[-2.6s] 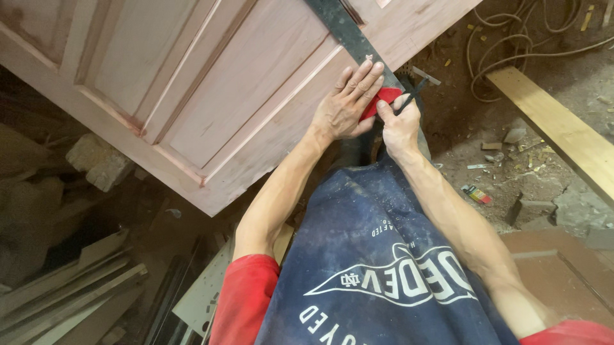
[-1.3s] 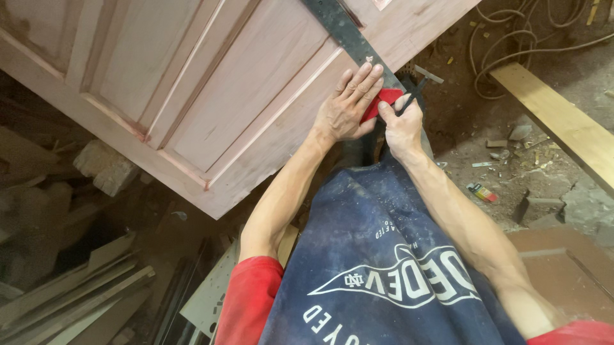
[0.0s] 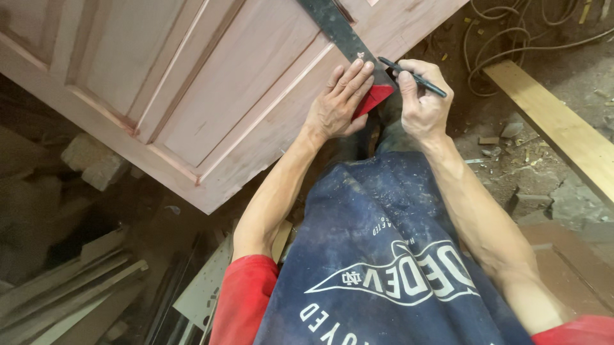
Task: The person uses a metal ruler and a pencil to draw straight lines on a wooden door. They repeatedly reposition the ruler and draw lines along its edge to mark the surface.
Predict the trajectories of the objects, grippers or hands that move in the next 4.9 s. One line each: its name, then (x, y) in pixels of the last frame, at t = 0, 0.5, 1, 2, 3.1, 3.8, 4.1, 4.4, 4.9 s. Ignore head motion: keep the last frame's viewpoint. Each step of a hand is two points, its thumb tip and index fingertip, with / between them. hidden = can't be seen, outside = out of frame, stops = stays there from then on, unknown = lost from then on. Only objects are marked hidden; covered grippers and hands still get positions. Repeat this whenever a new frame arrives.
black pencil: (413, 77) (407, 78) (414, 82) (412, 82) (424, 79) (416, 89) stops
right hand: (402, 73)/(403, 65) (401, 77)/(402, 70) (381, 90)/(396, 94) (376, 89)/(393, 92) (409, 68)/(409, 65) (381, 96)/(395, 99) stops

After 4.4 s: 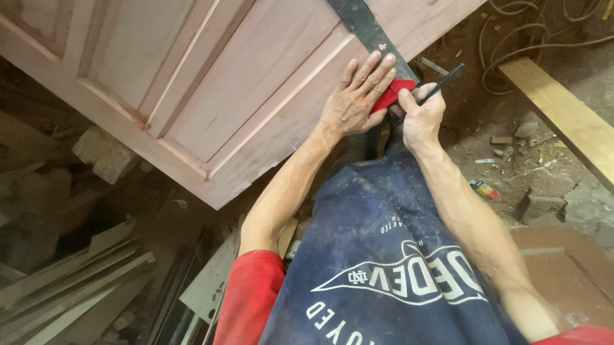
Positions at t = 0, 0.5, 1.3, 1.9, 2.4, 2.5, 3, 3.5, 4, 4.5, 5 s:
metal try square with red handle: (368, 33) (368, 33) (369, 33) (369, 33) (368, 34) (368, 35) (273, 122) (292, 163) (254, 134) (249, 113) (239, 112)
black pencil: (440, 84) (439, 85) (450, 80) (447, 74) (475, 80) (450, 74) (328, 162) (409, 16) outside (283, 61) (282, 50)
left hand: (385, 113)/(392, 67) (384, 113)/(391, 66) (385, 111)/(392, 65) (385, 111)/(393, 66) (383, 112)/(390, 67) (382, 112)/(386, 71) (318, 155)/(307, 154) (331, 173)/(324, 169) (293, 145)/(295, 142) (280, 127)/(284, 125) (269, 130)/(272, 127)
right hand: (403, 89)/(418, 95) (403, 89)/(417, 96) (437, 81)/(431, 85) (441, 63)/(438, 64) (456, 71)/(446, 80) (434, 78)/(430, 88) (309, 181)/(328, 172) (385, 50)/(402, 48) (313, 15)/outside (283, 86)/(290, 78) (285, 75)/(291, 68)

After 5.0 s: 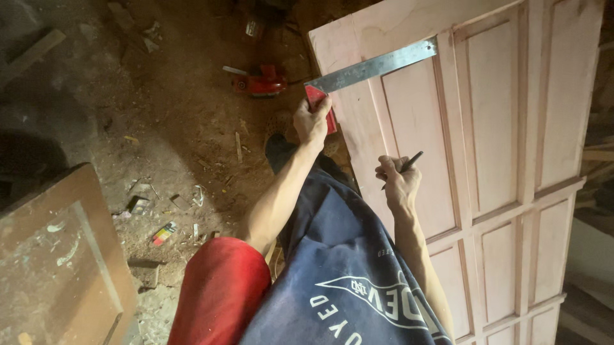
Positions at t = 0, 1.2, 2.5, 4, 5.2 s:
black pencil: (404, 169) (404, 167) (398, 156) (395, 155) (362, 69)
right hand: (384, 157)/(388, 166) (383, 157)/(390, 168) (377, 153)/(389, 163) (375, 153)/(387, 164) (358, 64)/(355, 65)

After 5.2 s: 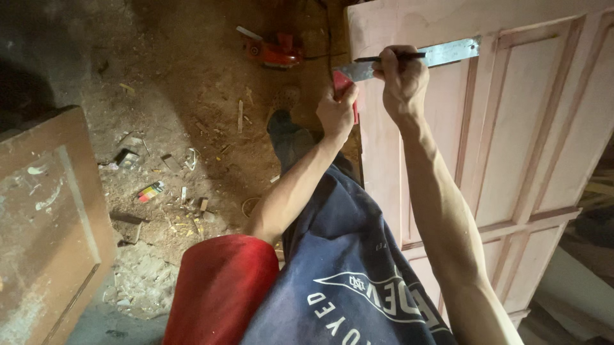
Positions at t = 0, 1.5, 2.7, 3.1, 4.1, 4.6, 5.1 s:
metal try square with red handle: (391, 63) (389, 73) (391, 71) (390, 71) (388, 70) (389, 72) (350, 75)
black pencil: (390, 58) (440, 129) (417, 111) (410, 102) (407, 122) (407, 121) (411, 134)
left hand: (354, 86)/(345, 91) (354, 93)/(347, 99) (356, 92)/(350, 100) (356, 93)/(350, 97) (352, 90)/(345, 95) (354, 93)/(345, 101) (391, 128)/(370, 108)
right hand: (388, 51)/(384, 52) (446, 121)/(440, 125) (422, 101)/(417, 105) (414, 96)/(409, 99) (411, 115)/(406, 117) (414, 114)/(407, 117) (381, 146)/(394, 141)

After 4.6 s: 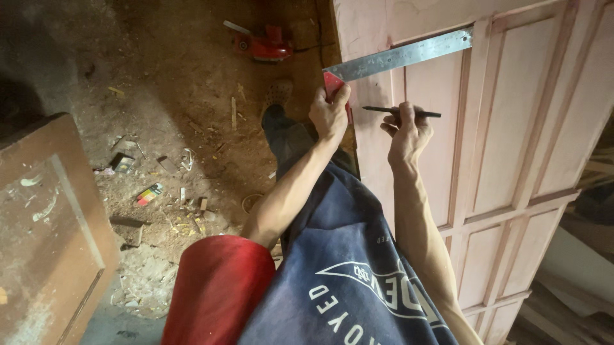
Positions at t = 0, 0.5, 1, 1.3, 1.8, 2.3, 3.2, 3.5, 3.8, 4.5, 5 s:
metal try square with red handle: (382, 61) (341, 69) (335, 76) (329, 78) (335, 81) (339, 78) (340, 83) stops
black pencil: (402, 111) (406, 126) (414, 88) (413, 87) (428, 91) (429, 89) (431, 95) (434, 98) stops
left hand: (346, 85)/(338, 93) (385, 121)/(363, 101) (388, 106)/(382, 71) (395, 118)/(377, 70) (399, 115)/(385, 73) (379, 109)/(374, 70) (406, 117)/(390, 79) (411, 119)/(393, 80) stops
right hand: (409, 104)/(402, 107) (377, 139)/(390, 134) (400, 82)/(407, 94) (387, 87)/(404, 98) (394, 86)/(411, 99) (396, 94)/(415, 103) (396, 99)/(417, 106) (401, 102)/(420, 108) stops

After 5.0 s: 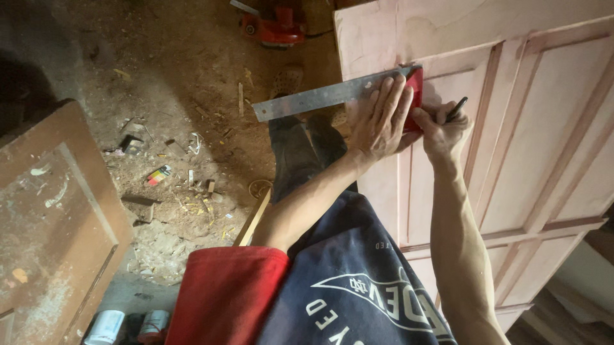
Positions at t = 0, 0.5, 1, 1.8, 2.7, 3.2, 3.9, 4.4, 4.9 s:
metal try square with red handle: (351, 90) (348, 81) (351, 82) (351, 81) (345, 78) (347, 78) (350, 75) (354, 74) (358, 71)
black pencil: (455, 111) (450, 106) (453, 106) (451, 105) (444, 105) (450, 104) (453, 102) (462, 82) (391, 56)
left hand: (423, 133)/(406, 88) (421, 123)/(401, 80) (425, 125)/(404, 81) (427, 127)/(405, 80) (419, 126)/(404, 81) (420, 124)/(404, 80) (426, 121)/(407, 77) stops
right hand: (416, 109)/(435, 121) (414, 104)/(432, 117) (418, 105)/(434, 116) (418, 106)/(435, 116) (412, 107)/(430, 119) (413, 106)/(431, 117) (416, 103)/(436, 112) (474, 69)/(451, 71) (396, 51)/(391, 52)

